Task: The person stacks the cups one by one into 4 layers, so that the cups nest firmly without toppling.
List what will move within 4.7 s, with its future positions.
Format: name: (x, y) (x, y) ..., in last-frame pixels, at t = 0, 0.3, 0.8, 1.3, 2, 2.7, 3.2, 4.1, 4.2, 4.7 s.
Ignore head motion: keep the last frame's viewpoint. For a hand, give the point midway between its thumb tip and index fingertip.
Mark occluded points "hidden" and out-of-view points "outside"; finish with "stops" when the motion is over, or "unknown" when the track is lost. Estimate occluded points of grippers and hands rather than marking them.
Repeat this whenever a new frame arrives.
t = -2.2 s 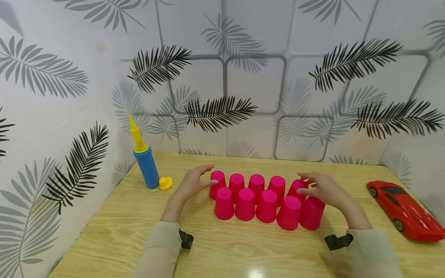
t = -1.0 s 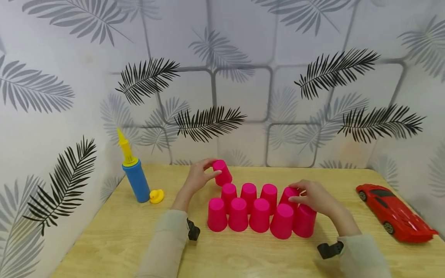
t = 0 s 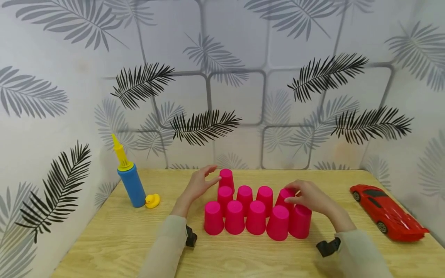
pink plastic cup: (285, 199) (288, 189) (269, 167) (248, 174) (242, 179) stops
pink plastic cup: (213, 218) (213, 218) (213, 218) (213, 218) (213, 218) (212, 218) (209, 217) (225, 152) (234, 152) (259, 164)
left hand: (221, 170) (213, 176) (215, 202) (215, 203) (213, 204) (214, 203) (212, 202) (218, 146) (227, 146) (256, 158)
right hand: (281, 191) (284, 179) (269, 161) (247, 166) (241, 174) (240, 171) (268, 164) (293, 206) stops

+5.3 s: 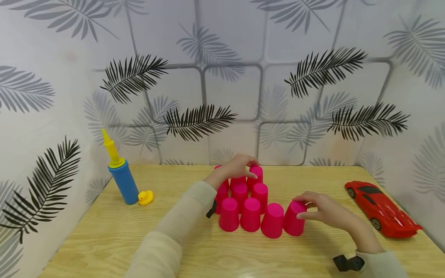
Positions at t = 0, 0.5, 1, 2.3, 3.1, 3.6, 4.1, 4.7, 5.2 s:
pink plastic cup: (221, 198) (221, 198) (221, 198) (221, 198) (213, 198) (203, 166) (218, 154) (224, 156) (228, 156)
pink plastic cup: (295, 219) (295, 219) (295, 218) (274, 181) stops
left hand: (256, 170) (257, 169) (242, 157) (221, 185) (216, 185) (200, 156) (211, 147) (220, 148) (228, 147)
right hand: (289, 204) (289, 204) (290, 204) (272, 173) (278, 173) (279, 191) (270, 205) (269, 209) (269, 210)

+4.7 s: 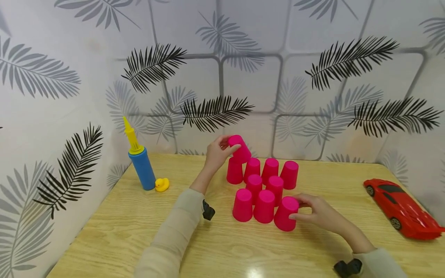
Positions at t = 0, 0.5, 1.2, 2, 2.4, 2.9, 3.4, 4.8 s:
pink plastic cup: (243, 205) (243, 205) (243, 205) (243, 205) (243, 205) (243, 205) (243, 205) (240, 162)
pink plastic cup: (286, 213) (286, 213) (294, 211) (314, 163) (297, 153) (290, 153) (285, 153) (285, 153)
left hand: (236, 140) (243, 140) (236, 138) (242, 185) (244, 191) (243, 192) (242, 192) (235, 152)
right hand: (283, 203) (284, 204) (292, 201) (313, 162) (297, 152) (288, 150) (282, 148) (282, 179)

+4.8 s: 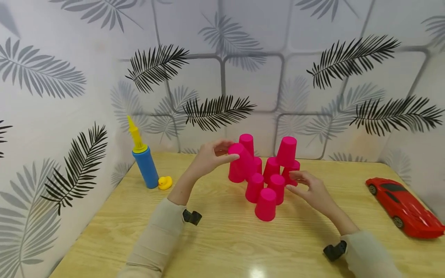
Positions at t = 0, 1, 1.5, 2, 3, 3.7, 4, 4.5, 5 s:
pink plastic cup: (276, 188) (276, 188) (276, 188) (276, 188) (295, 195) (321, 152) (311, 136) (291, 125) (282, 126)
pink plastic cup: (242, 161) (268, 150) (266, 152) stops
pink plastic cup: (266, 205) (266, 205) (266, 205) (266, 205) (266, 205) (265, 205) (263, 207) (254, 211) (253, 212)
left hand: (237, 151) (269, 145) (269, 145) (268, 141) (265, 149) (269, 191) (265, 195) (255, 199) (254, 199)
right hand: (284, 177) (279, 182) (280, 183) (280, 183) (294, 184) (325, 147) (318, 132) (294, 120) (283, 119)

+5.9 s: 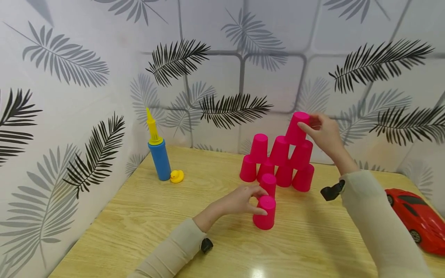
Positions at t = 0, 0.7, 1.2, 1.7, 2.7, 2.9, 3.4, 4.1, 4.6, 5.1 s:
pink plastic cup: (267, 185) (267, 185) (267, 185) (267, 185) (267, 185) (267, 185) (267, 185) (272, 183) (312, 125) (303, 95)
pink plastic cup: (264, 212) (253, 190) (262, 133) (271, 125) stops
left hand: (265, 201) (254, 178) (257, 128) (269, 120) (268, 121) (258, 128) (246, 153) (249, 162) stops
right hand: (298, 122) (328, 150) (328, 152) (328, 153) (317, 156) (307, 158) (278, 173) (270, 177) (312, 126) (302, 95)

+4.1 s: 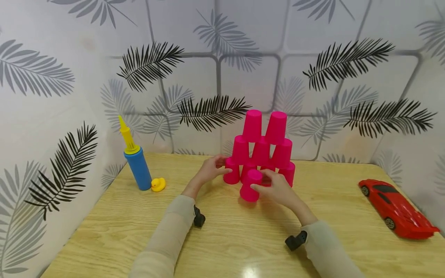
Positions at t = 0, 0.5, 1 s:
pink plastic cup: (251, 185) (286, 127) (277, 97)
right hand: (252, 177) (288, 125) (277, 95)

